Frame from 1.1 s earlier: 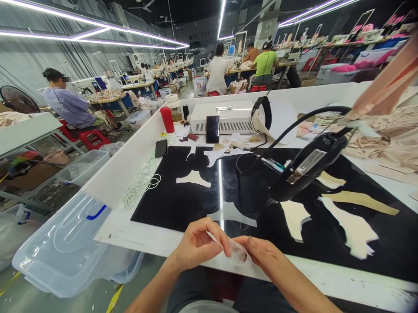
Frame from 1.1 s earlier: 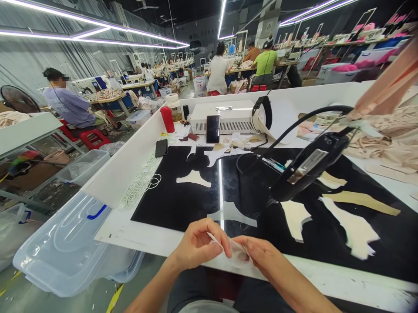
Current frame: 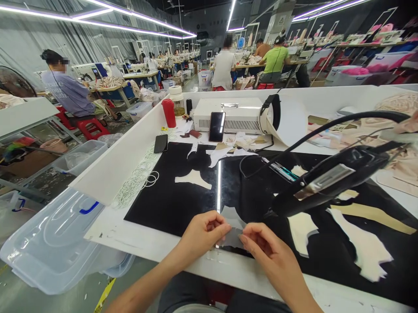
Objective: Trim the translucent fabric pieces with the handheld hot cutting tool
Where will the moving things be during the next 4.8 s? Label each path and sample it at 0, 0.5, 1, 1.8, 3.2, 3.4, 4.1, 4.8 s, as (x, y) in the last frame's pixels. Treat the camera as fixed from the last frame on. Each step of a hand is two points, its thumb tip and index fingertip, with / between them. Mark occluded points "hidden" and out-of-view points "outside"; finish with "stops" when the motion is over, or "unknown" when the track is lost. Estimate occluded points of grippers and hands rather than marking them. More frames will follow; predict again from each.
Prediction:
black handheld hot cutting tool: (328, 181) (328, 181) (328, 181) (328, 181) (328, 181) (328, 181) (303, 181) (295, 176)
translucent fabric piece: (233, 234) (231, 217) (232, 217) (232, 217) (241, 222) (243, 226) stops
left hand: (231, 226)/(227, 232) (225, 214)/(223, 218) (228, 216)/(224, 220) (227, 215)/(224, 219) (240, 226)/(239, 224) (241, 229)/(240, 227) (241, 231)/(239, 230) (240, 233)/(239, 229)
right hand: (241, 235)/(244, 239) (240, 222)/(236, 216) (240, 221)/(238, 215) (241, 219)/(238, 215) (272, 233)/(272, 222) (292, 217)/(341, 193) (269, 187)/(285, 173) (262, 185)/(279, 173)

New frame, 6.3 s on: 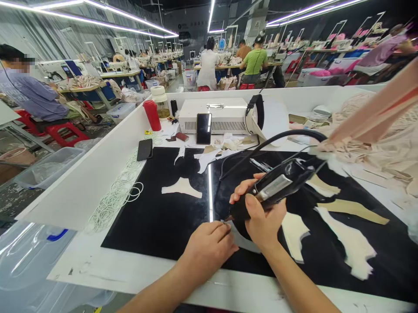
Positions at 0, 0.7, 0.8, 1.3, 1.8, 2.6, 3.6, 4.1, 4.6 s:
black handheld hot cutting tool: (272, 188) (351, 224) (351, 222) (344, 219) (351, 218) (363, 220) (283, 221) (264, 215) (267, 221)
translucent fabric piece: (240, 238) (237, 236) (238, 236) (238, 235) (231, 226) (229, 226) (222, 236) (217, 240) (214, 245)
left hand: (238, 247)/(235, 238) (236, 250)/(237, 237) (236, 250)/(238, 236) (238, 252)/(239, 235) (259, 270)/(256, 244) (261, 271)/(258, 245) (210, 251)/(209, 241) (207, 249)/(207, 248) (200, 260)/(205, 254)
right hand: (246, 192)/(257, 180) (301, 226)/(315, 205) (302, 226)/(315, 206) (297, 221)/(314, 204) (301, 221)/(316, 203) (309, 221)/(323, 205) (247, 230)/(257, 204) (230, 227)/(242, 203) (230, 232)/(240, 207)

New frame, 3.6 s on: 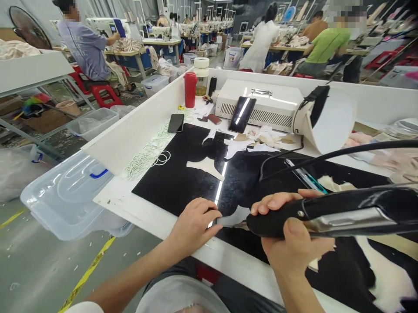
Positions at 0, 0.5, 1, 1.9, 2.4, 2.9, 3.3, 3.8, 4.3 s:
black handheld hot cutting tool: (336, 216) (311, 205) (313, 211) (303, 214) (329, 217) (351, 215) (309, 211) (308, 207) (309, 212)
translucent fabric piece: (235, 217) (230, 219) (226, 222) (219, 224) (235, 221) (242, 224) (242, 226) stops
left hand: (221, 225)/(221, 218) (219, 222)/(218, 222) (210, 228)/(216, 226) (207, 225)/(212, 223) (211, 224)/(217, 222) (230, 227)/(247, 215) (231, 236)/(248, 216) (232, 242)/(249, 215) (231, 246)/(251, 217)
right hand: (286, 213)/(302, 194) (263, 206)/(281, 189) (261, 211)/(279, 192) (256, 213)/(271, 195) (264, 213)/(284, 197) (291, 206)/(322, 193) (287, 203)/(313, 189) (284, 203)/(310, 186) (285, 207)/(308, 191)

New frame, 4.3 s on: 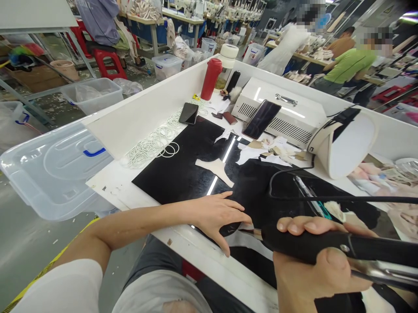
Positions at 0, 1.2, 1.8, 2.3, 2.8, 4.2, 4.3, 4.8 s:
black handheld hot cutting tool: (349, 252) (412, 277) (402, 255) (367, 240) (367, 245) outside outside (414, 276)
translucent fabric piece: (246, 240) (243, 231) (235, 224) (234, 221) (234, 221) (246, 227) (247, 230) (245, 231)
left hand: (230, 256)/(256, 230) (228, 229)/(225, 228) (237, 233)/(247, 218) (228, 246)/(248, 218) (227, 247)/(248, 219) (232, 240)/(236, 236) (233, 243)/(235, 241) (234, 233)/(240, 235)
right hand: (319, 239)/(349, 227) (360, 254)/(393, 244) (332, 230)/(364, 225) (307, 219)/(335, 215) (307, 226)/(330, 219) (359, 265)/(385, 254) (361, 263)/(388, 253) (343, 251)/(368, 241)

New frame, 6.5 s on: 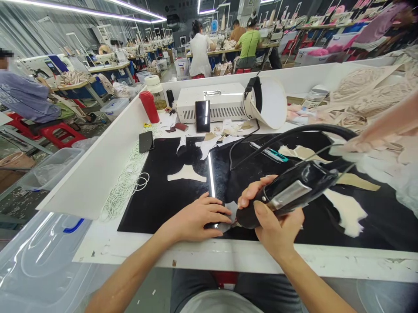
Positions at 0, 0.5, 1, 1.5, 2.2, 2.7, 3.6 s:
black handheld hot cutting tool: (287, 192) (280, 199) (336, 191) (340, 188) (345, 183) (321, 163) (321, 163)
translucent fabric piece: (231, 213) (229, 213) (238, 213) (239, 214) (233, 215) (229, 211) (204, 188)
left hand: (223, 236)/(234, 226) (223, 238)/(232, 228) (236, 244)/(243, 226) (235, 242)/(243, 225) (223, 209)/(226, 200) (223, 209)/(225, 208) (202, 187)/(199, 190)
right hand: (254, 201)/(266, 184) (248, 205)/(260, 188) (287, 194)/(302, 180) (290, 192)/(306, 180) (288, 188)/(310, 176) (241, 211)/(236, 201) (212, 192)/(213, 195)

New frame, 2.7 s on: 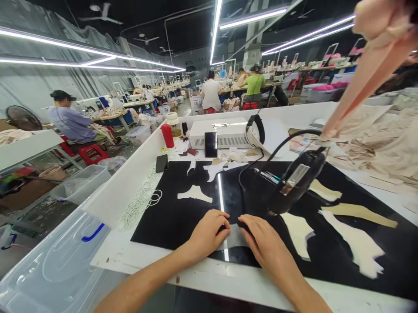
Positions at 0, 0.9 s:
translucent fabric piece: (234, 233) (210, 207)
left hand: (228, 231)/(231, 230) (208, 207)/(206, 209)
right hand: (245, 233)/(240, 223) (217, 211)/(219, 215)

